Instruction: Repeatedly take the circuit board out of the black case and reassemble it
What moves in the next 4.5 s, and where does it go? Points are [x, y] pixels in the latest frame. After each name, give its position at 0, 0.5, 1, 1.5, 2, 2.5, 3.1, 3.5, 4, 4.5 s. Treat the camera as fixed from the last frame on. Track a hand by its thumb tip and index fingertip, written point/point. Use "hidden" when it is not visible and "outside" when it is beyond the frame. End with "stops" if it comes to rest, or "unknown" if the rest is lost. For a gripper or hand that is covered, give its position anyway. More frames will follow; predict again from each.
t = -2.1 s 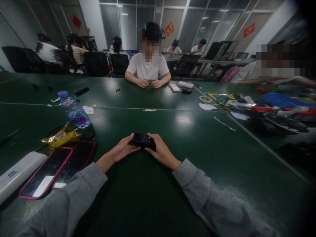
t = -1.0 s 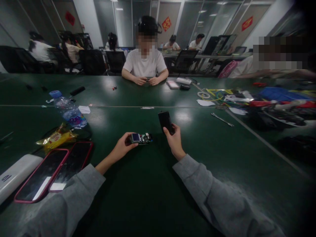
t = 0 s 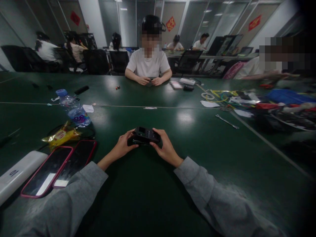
black plastic case: [148, 136] [145, 139] [144, 141] [143, 142] [143, 142] [143, 141] [141, 139] [142, 140] [145, 137] [145, 138]
left hand: [138, 145]/[137, 130] [138, 146]/[135, 128] [140, 146]/[137, 130] [141, 149]/[140, 136] [141, 149]/[140, 136] [141, 148]/[139, 135] [139, 145]/[138, 134] [139, 146]/[138, 135] [136, 137]/[138, 132] [136, 136]/[138, 133]
right hand: [152, 143]/[153, 129] [150, 147]/[148, 133] [150, 148]/[148, 135] [153, 142]/[151, 132] [155, 140]/[153, 132] [155, 138]/[154, 132] [155, 141]/[153, 132] [156, 143]/[154, 132] stops

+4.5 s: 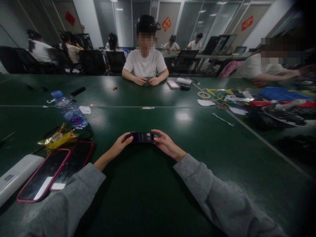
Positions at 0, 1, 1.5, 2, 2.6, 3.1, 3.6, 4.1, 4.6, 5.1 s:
black plastic case: [143, 138] [144, 137] [145, 138] [147, 135] [154, 129] [153, 131] [151, 135] [149, 134] [150, 130] [143, 140]
left hand: [133, 137]/[136, 134] [134, 135]/[135, 132] [132, 136]/[134, 132] [136, 143]/[133, 134] [137, 145]/[137, 137] [138, 144]/[137, 134] [136, 143]/[135, 130] [136, 143]/[135, 130] [136, 144]/[135, 132] [138, 147]/[133, 128]
right hand: [155, 139]/[153, 130] [148, 147]/[149, 133] [148, 145]/[149, 134] [150, 141]/[153, 131] [155, 135]/[161, 128] [154, 137]/[159, 129] [153, 139]/[156, 130] [152, 141]/[152, 130] [154, 140]/[157, 128] [148, 148]/[148, 135]

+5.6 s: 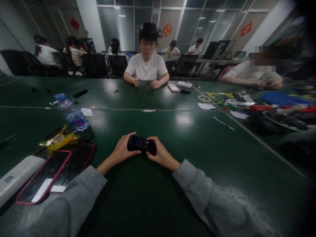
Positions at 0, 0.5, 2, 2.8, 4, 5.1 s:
black plastic case: [142, 144] [142, 145] [144, 145] [143, 145] [143, 143] [158, 130]
left hand: [140, 152]/[136, 133] [140, 151]/[137, 136] [140, 152]/[139, 141] [140, 151]/[139, 140] [140, 151]/[138, 139] [138, 148]/[136, 136]
right hand: [149, 153]/[147, 140] [148, 154]/[147, 140] [148, 152]/[148, 141] [148, 151]/[148, 140] [149, 149]/[147, 137] [159, 135]/[164, 128]

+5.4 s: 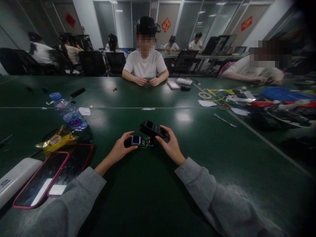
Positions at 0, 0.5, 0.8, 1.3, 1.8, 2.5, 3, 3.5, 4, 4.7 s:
black plastic case: [154, 130] [147, 139] [145, 141] [142, 145] [142, 146] [142, 145] [144, 142] [145, 141] stops
left hand: [136, 147]/[134, 132] [137, 147]/[134, 132] [137, 149]/[134, 131] [139, 150]/[136, 134] [139, 153]/[138, 137] [139, 152]/[137, 136] [135, 140]/[136, 137] [136, 140]/[136, 137] [137, 145]/[136, 136] [138, 147]/[137, 139]
right hand: [157, 136]/[161, 126] [150, 146]/[150, 134] [148, 148]/[149, 136] [148, 152]/[146, 140] [148, 148]/[147, 138] [149, 146]/[151, 139] [152, 143]/[154, 137] [152, 142]/[150, 136] [152, 141]/[148, 135] [149, 148]/[149, 135]

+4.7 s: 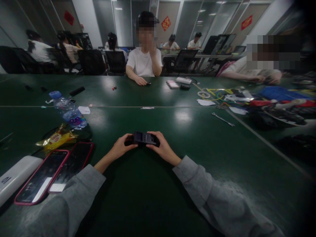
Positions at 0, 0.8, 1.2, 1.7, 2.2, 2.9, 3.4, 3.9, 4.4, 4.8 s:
black plastic case: [146, 138] [160, 127] [157, 129] [159, 127] [147, 134] [142, 141] [141, 143] [141, 144] [142, 141] [147, 138]
left hand: [137, 145]/[136, 137] [137, 143]/[134, 136] [135, 141]/[135, 136] [135, 143]/[136, 137] [136, 146]/[135, 138] [139, 149]/[135, 132] [138, 150]/[137, 137] [139, 151]/[138, 138] [139, 149]/[137, 132] [135, 133]/[142, 134]
right hand: [148, 146]/[148, 133] [159, 132]/[164, 125] [158, 133]/[162, 126] [159, 132]/[164, 124] [149, 140]/[151, 128] [145, 149]/[144, 135] [145, 152]/[144, 138] [147, 146]/[146, 134] [150, 141]/[150, 132] [152, 138]/[153, 131]

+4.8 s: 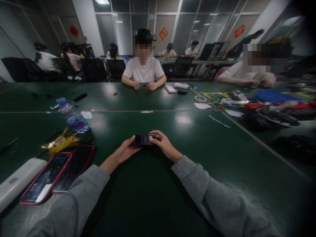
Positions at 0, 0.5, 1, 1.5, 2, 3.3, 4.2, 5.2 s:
right hand: [150, 140]/[151, 133] [149, 138]/[149, 135] [149, 137]/[149, 135] [155, 132]/[150, 135] [153, 134]/[148, 135] [154, 134]/[150, 134] [156, 133]/[152, 132] [146, 147]/[147, 134]

